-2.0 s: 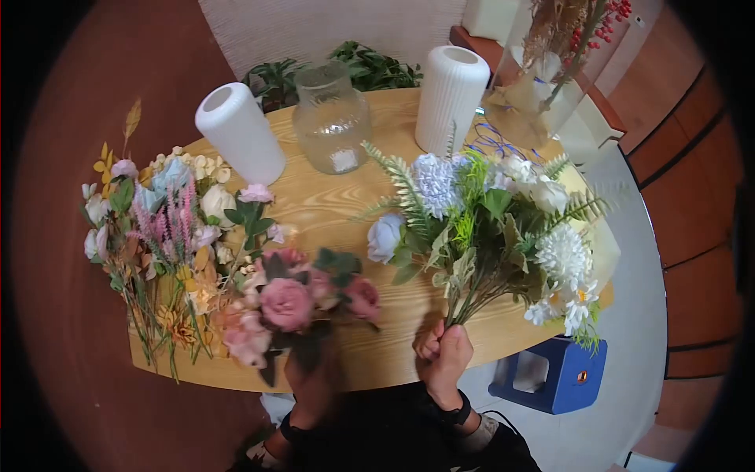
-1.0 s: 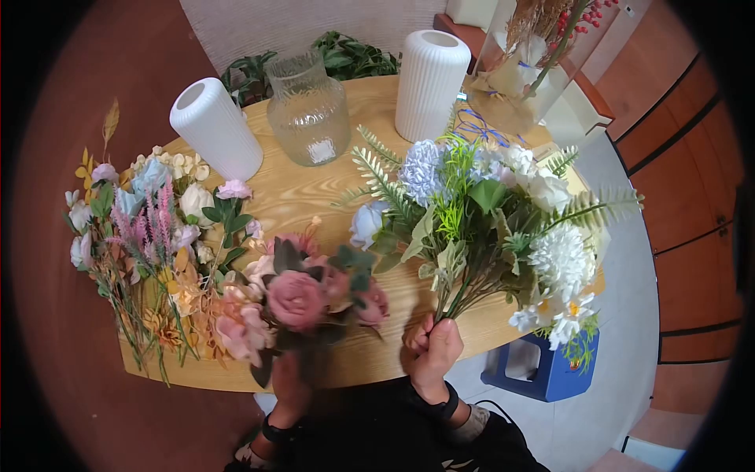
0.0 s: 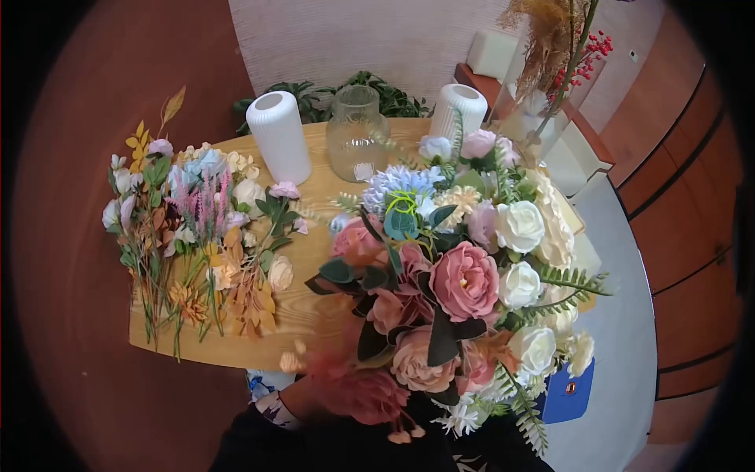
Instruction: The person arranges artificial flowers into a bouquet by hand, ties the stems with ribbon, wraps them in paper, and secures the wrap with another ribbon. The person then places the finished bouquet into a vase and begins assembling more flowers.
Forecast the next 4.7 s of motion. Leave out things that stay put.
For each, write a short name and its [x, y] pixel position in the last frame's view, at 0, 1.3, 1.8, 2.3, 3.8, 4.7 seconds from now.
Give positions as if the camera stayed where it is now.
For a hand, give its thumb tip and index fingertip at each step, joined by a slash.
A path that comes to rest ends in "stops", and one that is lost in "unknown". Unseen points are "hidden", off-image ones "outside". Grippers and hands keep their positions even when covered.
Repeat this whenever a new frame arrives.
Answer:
dusty pink rose bunch: [413, 313] [397, 331] [358, 274] [147, 207] [161, 214] [161, 214]
left hand: [386, 403]/[406, 387] [411, 369]/[418, 360] [336, 335]/[338, 317] [148, 260]/[143, 250] [249, 257]/[248, 247] [252, 250]/[248, 246]
right hand: [466, 337]/[457, 336] [507, 357]/[508, 351] [448, 312]/[441, 311] [450, 311]/[440, 317] stops

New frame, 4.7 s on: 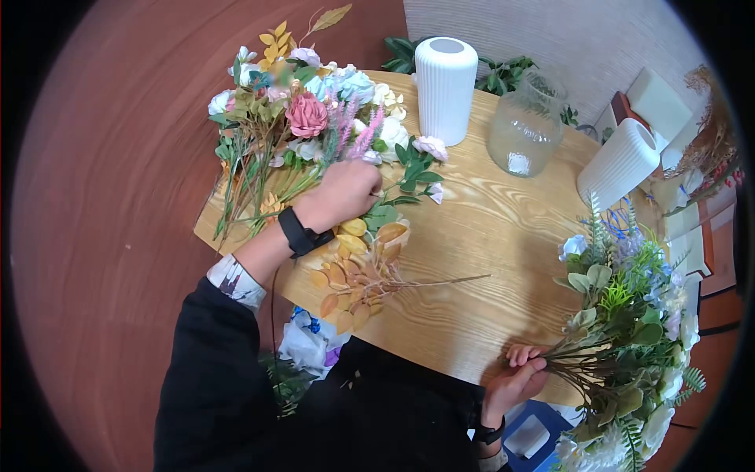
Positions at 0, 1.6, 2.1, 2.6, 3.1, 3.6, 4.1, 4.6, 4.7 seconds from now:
blue and white flower bouquet: [623, 330] [628, 356] [623, 350] [596, 367] [602, 351] [612, 265] [556, 371] [626, 356] [636, 324]
light pink peony stem: [420, 169] [570, 251] [608, 288] [621, 275] [581, 291] [569, 358] [622, 295] [703, 126] outside
left hand: [374, 195]/[372, 189] [569, 307]/[584, 292] [589, 352]/[606, 336] [602, 346]/[610, 331] [550, 357]/[562, 317] [550, 359]/[563, 333] [533, 359]/[545, 345] [529, 286]/[539, 276] [403, 192]/[413, 192]
right hand: [546, 356]/[531, 356] [570, 351]/[563, 348] [545, 407]/[542, 403] [545, 387]/[544, 384] [551, 391]/[549, 390] [553, 301]/[551, 304] [552, 392]/[551, 393] [551, 334]/[543, 328] [557, 339]/[545, 336]

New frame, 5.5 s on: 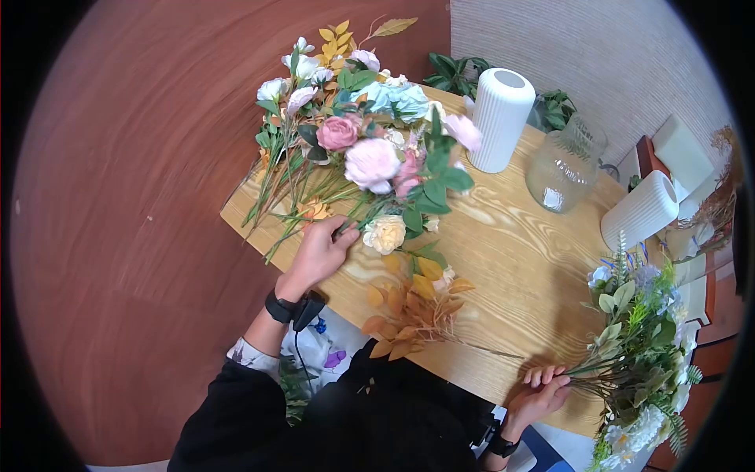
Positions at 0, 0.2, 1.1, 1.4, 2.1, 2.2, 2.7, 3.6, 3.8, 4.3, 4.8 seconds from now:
dusty pink rose bunch: [348, 139] [317, 119] [368, 212] [368, 212] [400, 133] [424, 119] [515, 221] stops
light pink peony stem: [413, 165] [370, 119] [370, 179] [370, 179] [370, 179] [370, 179] [370, 179] [370, 179] [370, 179] [367, 166] [349, 106]
pink lavender bunch: [407, 177] [382, 143] [273, 98] [267, 99] stops
peach rose stem: [385, 234] [385, 234] [385, 234] [385, 234] [385, 234] [385, 234] [385, 234] [359, 131] [352, 154] [351, 150] [339, 142]
left hand: [355, 235]/[350, 224] [325, 208]/[331, 206] [271, 160]/[270, 151] [270, 172]/[261, 148] [361, 181]/[371, 173] [390, 194]/[398, 177] [431, 260]/[450, 242] [304, 156]/[308, 140] [299, 167]/[302, 141] [318, 199]/[318, 190] [294, 142]/[291, 131]

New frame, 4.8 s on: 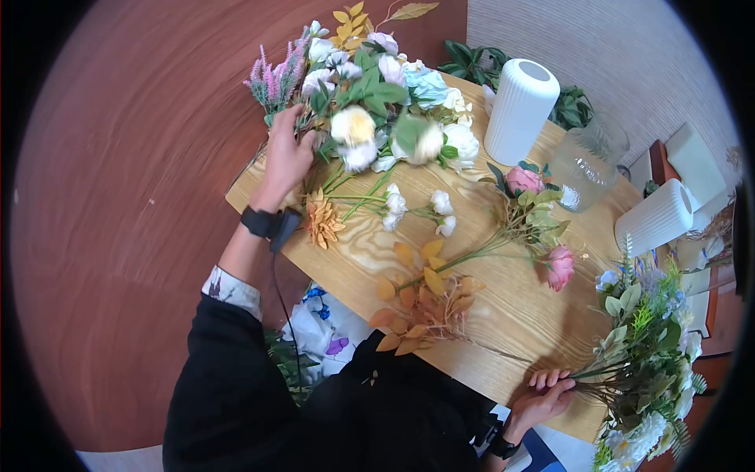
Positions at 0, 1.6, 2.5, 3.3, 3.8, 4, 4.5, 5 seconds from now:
blue and white flower bouquet: [644, 354] [613, 388] [618, 397] [619, 376] [604, 355] [598, 379] [603, 398] [557, 363]
light pink peony stem: [366, 88] [404, 146] stops
peach rose stem: [353, 126] [369, 167] stops
small blush-white rose spray: [413, 209] [576, 397] [587, 373] [617, 295] hidden hidden hidden hidden
left hand: [306, 124]/[302, 112] [580, 369]/[589, 336] [568, 377]/[580, 367] [558, 405]/[582, 356] [535, 392]/[559, 359] [473, 394]/[494, 366] [525, 391]/[547, 363] [563, 369]/[584, 338]
right hand: [574, 380]/[562, 375] [555, 467]/[550, 461] [542, 440]/[537, 434] [548, 400]/[544, 395] [568, 391]/[563, 386] [533, 454]/[530, 448] [540, 440]/[537, 435] [509, 450]/[508, 444]

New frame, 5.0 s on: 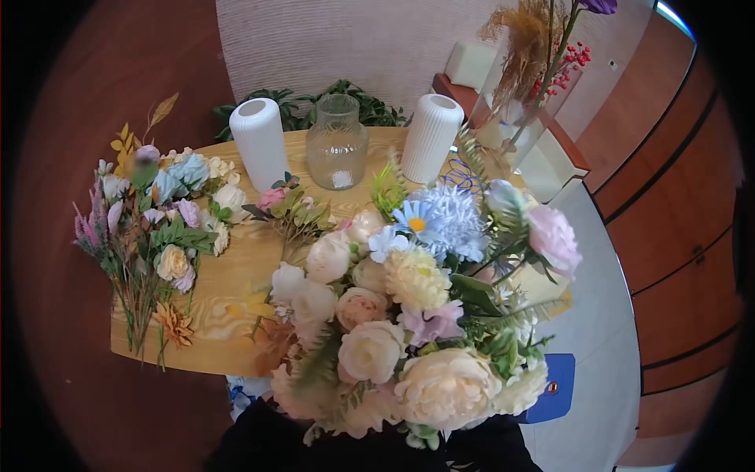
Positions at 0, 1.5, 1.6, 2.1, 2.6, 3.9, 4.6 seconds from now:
blue and white flower bouquet: [419, 301] [476, 224] [470, 217] [422, 230] [420, 294] [446, 290] [521, 244]
left hand: [402, 303]/[397, 269] [451, 305]/[456, 282] [457, 323]/[452, 318] [434, 331]/[436, 313] [394, 372]/[399, 352] [405, 361]/[420, 339] [459, 309]/[463, 300]
right hand: [467, 387]/[462, 383] [426, 316]/[421, 311] [437, 337]/[425, 325] [419, 327]/[412, 307] [412, 324]/[409, 306] [440, 300]/[447, 283] [450, 305]/[458, 287]

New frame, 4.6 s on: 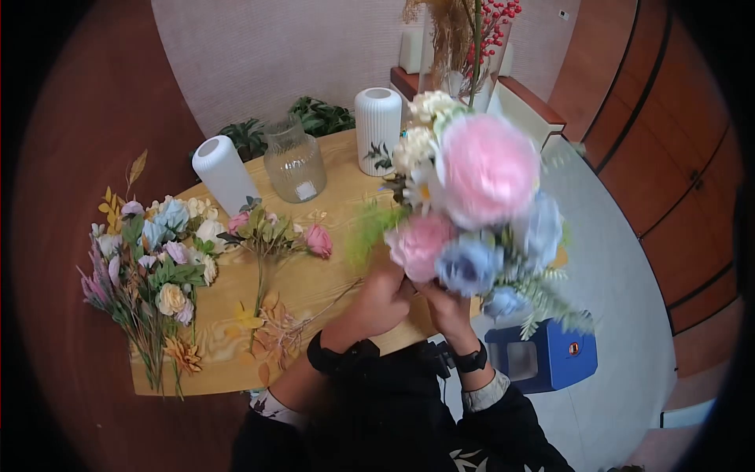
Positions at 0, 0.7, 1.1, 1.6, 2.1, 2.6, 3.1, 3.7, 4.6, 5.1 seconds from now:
blue and white flower bouquet: [472, 206] [434, 174] [418, 211] [402, 207] [398, 231] [385, 273] [387, 264] [470, 236] [476, 197] [466, 193]
pink peony and cream flower bunch: hidden hidden hidden hidden hidden hidden hidden [312, 216] [343, 188] [308, 183]
left hand: [422, 284]/[424, 276] [403, 281]/[414, 275] [385, 300]/[383, 277] [380, 294]/[380, 280] [378, 304]/[373, 284] [379, 336]/[375, 323] [375, 322]/[373, 310] [369, 282]/[369, 271] [363, 286]/[366, 272] [315, 269]/[321, 263]
right hand: [413, 283]/[418, 264] [402, 264]/[400, 261] [418, 284]/[421, 272] [403, 309]/[405, 287] [409, 309]/[407, 303] [408, 332]/[408, 327] [405, 316]/[405, 311] [398, 297]/[400, 288] [424, 260]/[415, 263] [442, 253]/[432, 259]

